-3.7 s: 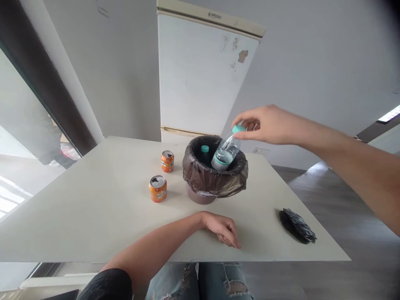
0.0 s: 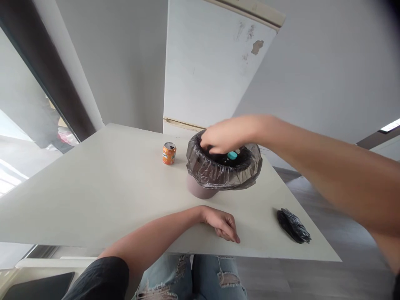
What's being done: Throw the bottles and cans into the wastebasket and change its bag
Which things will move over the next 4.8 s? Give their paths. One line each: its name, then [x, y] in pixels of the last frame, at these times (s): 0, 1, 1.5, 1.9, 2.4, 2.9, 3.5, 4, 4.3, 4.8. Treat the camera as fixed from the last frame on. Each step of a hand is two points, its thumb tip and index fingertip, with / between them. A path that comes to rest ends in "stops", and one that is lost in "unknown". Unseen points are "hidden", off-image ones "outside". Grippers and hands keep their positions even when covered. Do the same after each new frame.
orange soda can: [169, 153] [169, 153] [169, 153] [169, 153] [170, 156] [168, 150] [222, 123] [219, 153] [215, 151] [206, 150]
left hand: [241, 250]/[222, 230] [240, 248]/[222, 229] [239, 250]/[222, 230] [241, 249]/[222, 229] [241, 250]/[221, 229] [240, 251]/[221, 229] [242, 245]/[222, 229] [242, 248]/[223, 228] [243, 248]/[223, 228] [250, 242]/[226, 229]

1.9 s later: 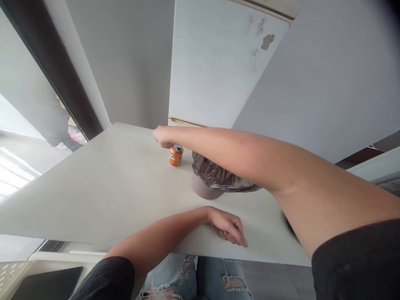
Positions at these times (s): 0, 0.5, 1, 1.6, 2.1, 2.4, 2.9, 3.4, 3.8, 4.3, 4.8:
orange soda can: [176, 155] [175, 156] [174, 150] [231, 122] [227, 153] [222, 151] [215, 148] stops
black plastic trash bag: [220, 175] [220, 175] [220, 175] [220, 175] [220, 175] [220, 175] [220, 175] [220, 175] [242, 159] [242, 162] [236, 161]
left hand: [250, 254]/[229, 232] [249, 254]/[228, 232] [249, 256]/[228, 232] [251, 250]/[229, 231] [251, 253]/[229, 230] [252, 252]/[230, 231] [259, 247]/[233, 232] [211, 182]/[210, 194] [198, 160]/[196, 164] [199, 162]/[195, 168] [185, 154]/[186, 155]
right hand: [165, 145]/[166, 148] [172, 155]/[174, 146] [165, 148]/[169, 141] [237, 122]/[242, 106] [226, 160]/[231, 153] [221, 162]/[224, 153] [292, 132]/[289, 138] [289, 154]/[262, 161] [278, 156]/[273, 154] [290, 166]/[290, 168] [275, 152]/[265, 150]

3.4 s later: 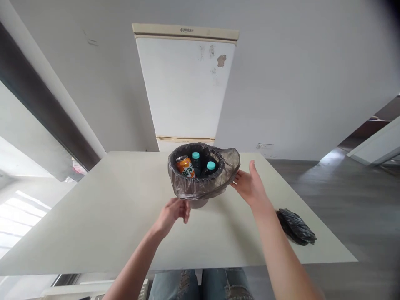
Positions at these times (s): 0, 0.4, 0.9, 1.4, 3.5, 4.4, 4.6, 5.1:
black plastic trash bag: [201, 177] [203, 175] [204, 177] [202, 176] [197, 165] [199, 162] [200, 163] [197, 165]
left hand: [185, 198]/[188, 209] [166, 183]/[168, 185] [171, 182]/[171, 187] [161, 177]/[162, 177] [156, 164]/[155, 159] [197, 146]/[194, 139] [202, 153]/[202, 150] [189, 147]/[195, 144]
right hand: [251, 160]/[233, 169] [239, 165]/[237, 162] [247, 173]/[249, 174] [238, 161]/[231, 159] [227, 169]/[228, 154] [202, 146]/[204, 143] [196, 154]/[205, 149] [201, 157]/[202, 159]

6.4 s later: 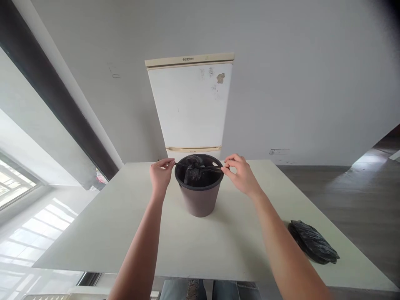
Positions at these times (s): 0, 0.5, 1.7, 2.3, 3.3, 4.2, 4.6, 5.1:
black plastic trash bag: [199, 172] [195, 171] [280, 183] [291, 215] [278, 223] stops
black plastic trash bag: [314, 242] [314, 242] [314, 242] [314, 242] [314, 242] [297, 254] [226, 277] [234, 295]
left hand: [174, 161]/[174, 160] [185, 161]/[180, 151] [181, 228]/[183, 229] [190, 230]/[192, 231] [190, 231]/[191, 233] [208, 257]/[210, 241] [206, 263]/[206, 263] [224, 298]/outside
right hand: [222, 166]/[227, 173] [189, 159]/[197, 164] [313, 151]/[313, 162] [341, 203]/[336, 212] [317, 238]/[353, 237] [306, 290]/[302, 276] [254, 287]/[247, 284] [255, 264]/[246, 252]

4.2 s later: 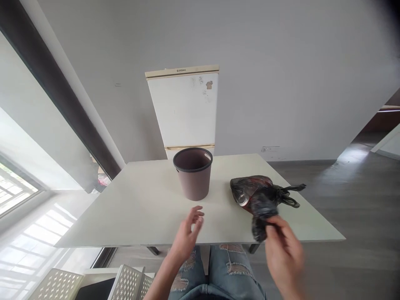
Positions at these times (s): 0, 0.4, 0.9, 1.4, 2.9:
black plastic trash bag: [265, 212] [213, 228] [219, 241] [215, 246] [196, 230]
left hand: [200, 218]/[202, 211] [197, 218]/[199, 221] [211, 243]/[208, 249] [202, 234]/[202, 237] [188, 221]/[190, 209]
right hand: [266, 228]/[266, 223] [229, 226]/[227, 230] [231, 214]/[228, 213] [223, 220]/[223, 218] [198, 226]/[196, 222]

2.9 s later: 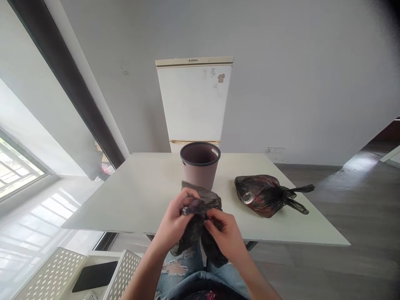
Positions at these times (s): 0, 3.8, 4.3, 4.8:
black plastic trash bag: [201, 222] [235, 204] [190, 191] [193, 188]
left hand: [196, 212]/[198, 201] [209, 275]/[216, 271] [155, 209]/[147, 207] [160, 210]/[138, 204]

